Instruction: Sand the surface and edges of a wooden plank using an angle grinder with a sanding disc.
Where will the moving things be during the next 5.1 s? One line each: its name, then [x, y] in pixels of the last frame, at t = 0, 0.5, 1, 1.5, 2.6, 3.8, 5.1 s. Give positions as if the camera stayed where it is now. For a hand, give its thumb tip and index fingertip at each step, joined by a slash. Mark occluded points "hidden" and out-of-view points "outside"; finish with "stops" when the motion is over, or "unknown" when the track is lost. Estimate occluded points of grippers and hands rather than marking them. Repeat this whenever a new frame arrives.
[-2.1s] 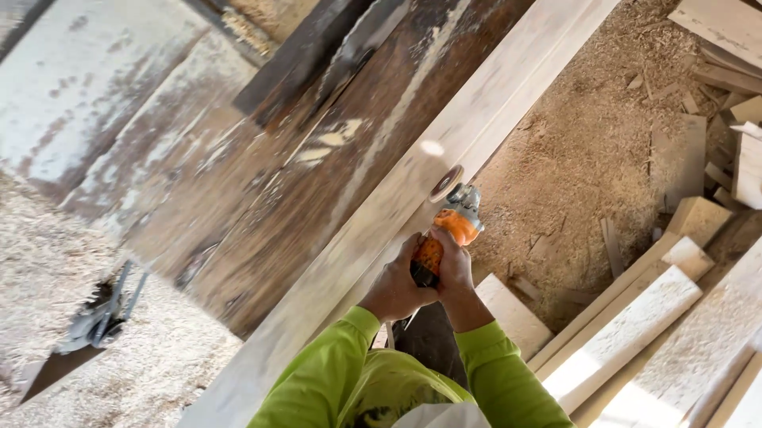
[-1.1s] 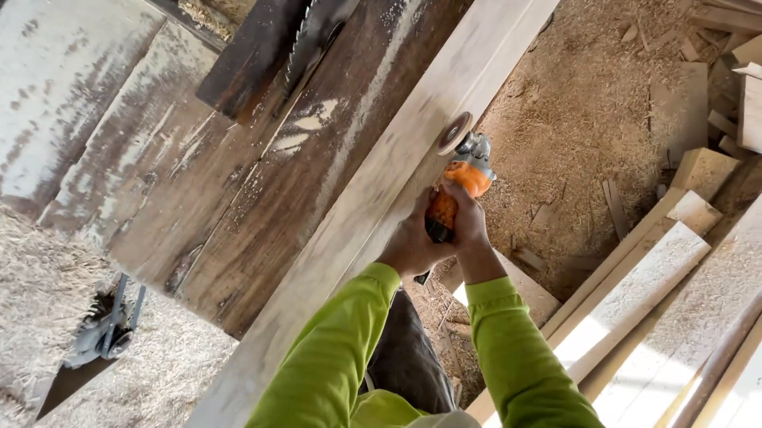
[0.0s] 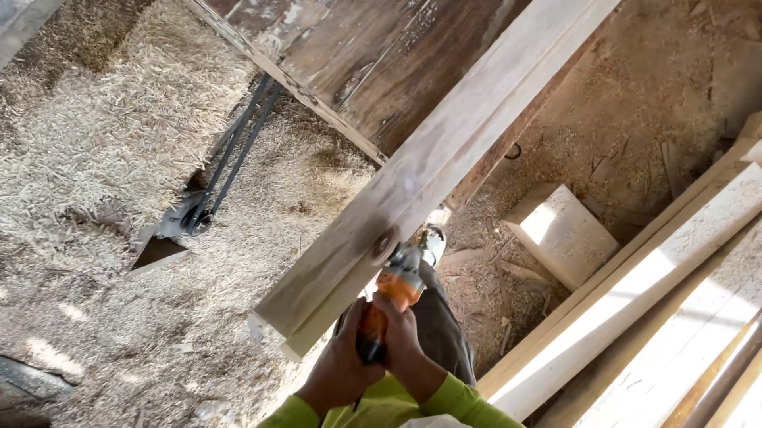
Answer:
orange angle grinder with sanding disc: [395, 291] [465, 198] [468, 214] [377, 297] [352, 382] [354, 351] [528, 131]
left hand: [383, 362]/[361, 293] [459, 261]/[436, 197] [458, 275]/[434, 211] [356, 376]/[343, 299] outside/[313, 389] [372, 373]/[377, 355] [540, 152]/[527, 163]
right hand: [384, 293]/[381, 288] [454, 201]/[446, 197] [455, 210]/[451, 206] [368, 298]/[365, 295] [344, 379]/[341, 378] [350, 363]/[356, 354] [532, 120]/[524, 148]

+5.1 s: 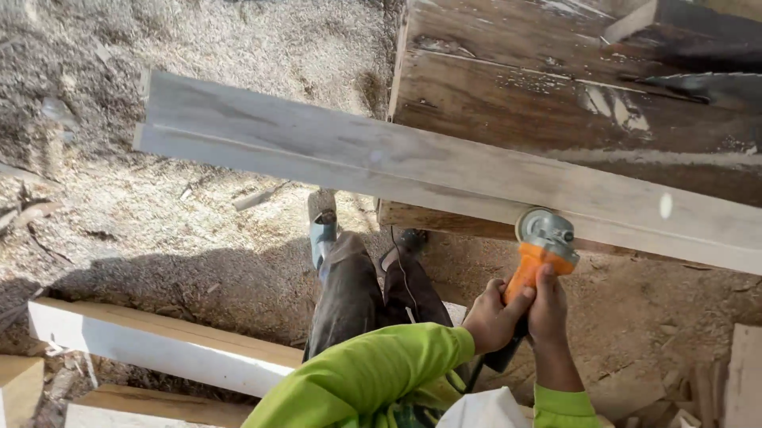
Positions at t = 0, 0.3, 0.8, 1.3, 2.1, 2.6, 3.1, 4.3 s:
orange angle grinder with sanding disc: [533, 269] [457, 255] [226, 180] [422, 256] [658, 291] [365, 221] [513, 285] [526, 243]
left hand: [519, 291]/[502, 285] [455, 279]/[446, 267] [237, 216]/[262, 214] [424, 286]/[436, 280] [659, 308]/[624, 303] [362, 257]/[386, 255] [509, 310]/[514, 296] [505, 283]/[522, 279]
right hand: [546, 267]/[515, 274] [469, 248]/[451, 260] [204, 182]/[233, 188] [420, 259]/[419, 254] [675, 286]/[637, 287] [358, 228]/[363, 238] [522, 292]/[509, 285] [563, 254]/[547, 260]

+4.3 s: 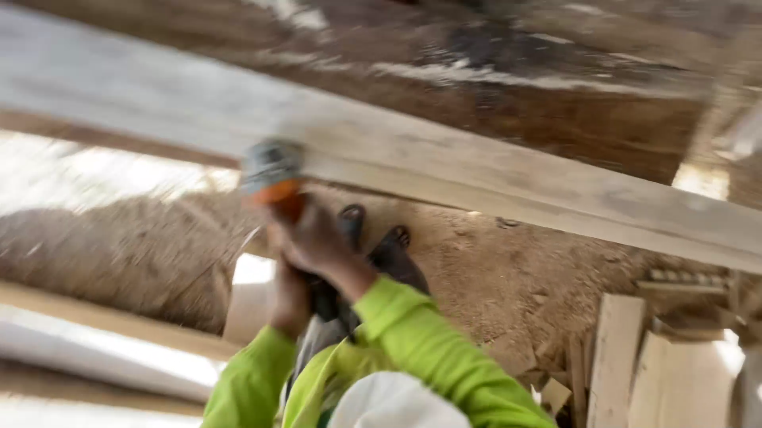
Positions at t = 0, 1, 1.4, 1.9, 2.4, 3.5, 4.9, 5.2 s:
orange angle grinder with sanding disc: [285, 202] [669, 321] [544, 318] [514, 321] [709, 361] [391, 286] outside [623, 349]
left hand: [287, 249]/[315, 245] [666, 347]/[638, 337] [533, 351]/[527, 333] [510, 349]/[511, 331] [713, 385]/[693, 376] [403, 319]/[420, 304] outside/[739, 375] [628, 378]/[605, 356]
right hand: [273, 208]/[287, 219] [687, 323]/[653, 318] [558, 327]/[537, 313] [530, 334]/[511, 322] [733, 364]/[696, 354] [398, 302]/[395, 291] outside/[754, 348] [642, 351]/[611, 335]

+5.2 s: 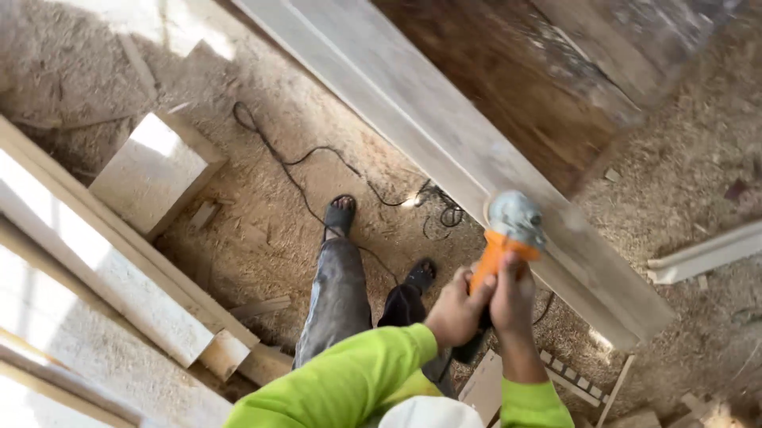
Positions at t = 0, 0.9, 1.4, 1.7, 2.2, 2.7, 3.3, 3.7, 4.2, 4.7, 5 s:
orange angle grinder with sanding disc: [498, 258] [594, 344] [655, 326] [528, 241] [351, 93] outside outside outside outside [291, 8] [319, 30]
long pale wooden plank with stepped edge: [429, 125] [429, 125] [429, 125] [429, 125] [429, 125] [429, 125] [429, 125] [429, 125] [429, 125] outside outside
left hand: [489, 279]/[480, 271] [574, 364]/[566, 352] [664, 344]/[621, 335] [526, 252]/[507, 261] [336, 98]/[355, 114] outside/[307, 22] outside outside outside outside outside
right hand: [513, 254]/[494, 248] [616, 353]/[593, 339] [676, 325]/[643, 317] [546, 230]/[520, 234] [365, 74]/[357, 103] outside outside outside outside outside/[305, 10] [333, 9]/[338, 34]

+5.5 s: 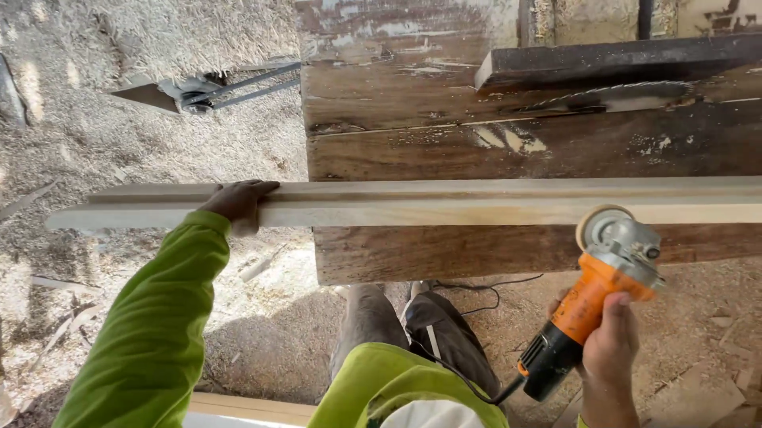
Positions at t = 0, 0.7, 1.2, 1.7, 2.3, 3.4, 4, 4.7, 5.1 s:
orange angle grinder with sanding disc: [593, 300] [580, 273] [460, 204] [248, 209] [235, 214] [217, 190] [282, 192] [485, 191] [268, 178]
long pale wooden plank with stepped edge: [476, 202] [437, 197] [374, 234] [344, 265] [333, 256] [318, 233] [326, 228] [380, 220] [343, 215]
left hand: [250, 219]/[282, 182] [266, 225]/[284, 203] [240, 245]/[202, 241] [217, 265]/[218, 246] [202, 258]/[198, 241] [172, 234]/[173, 217] [144, 219]/[153, 200] [187, 213]/[190, 195] [193, 213]/[189, 207]
right hand: [630, 298]/[588, 275] [554, 287]/[558, 263] [448, 233]/[444, 215] [226, 200]/[256, 211] [203, 217]/[240, 211] [190, 192]/[224, 193] [262, 200]/[279, 187] [474, 197]/[467, 184] [243, 181]/[271, 179]

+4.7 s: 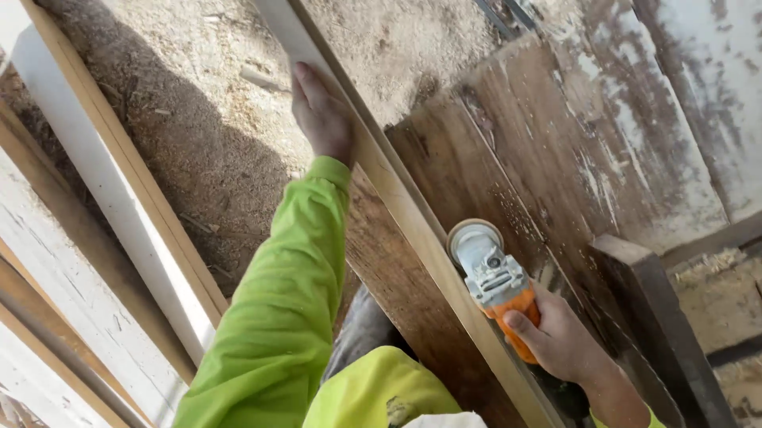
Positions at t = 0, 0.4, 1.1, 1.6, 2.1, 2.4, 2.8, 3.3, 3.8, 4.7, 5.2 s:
orange angle grinder with sanding disc: [512, 311] [396, 128] [537, 328] outside outside [604, 426] [528, 343] outside outside [572, 388] outside
long pale wooden plank with stepped edge: [423, 244] [402, 210] [469, 287] [513, 373] [523, 362] [494, 368] [495, 359] [549, 421] outside [531, 398] [534, 418]
left hand: [299, 69]/[310, 55] [305, 75]/[300, 63] [367, 124]/[351, 103] [500, 334]/[445, 301] [529, 357]/[473, 325] [492, 354]/[445, 325] [503, 390]/[474, 346] [521, 407]/[490, 360] [454, 315]/[429, 281] [454, 286]/[433, 254] [442, 267]/[424, 234]
right hand: [508, 311]/[499, 289] [386, 113]/[389, 126] [532, 338]/[518, 304] outside outside outside/[581, 397] [544, 346]/[508, 318] outside/[572, 402] outside [594, 403]/[550, 365] outside/[561, 406]

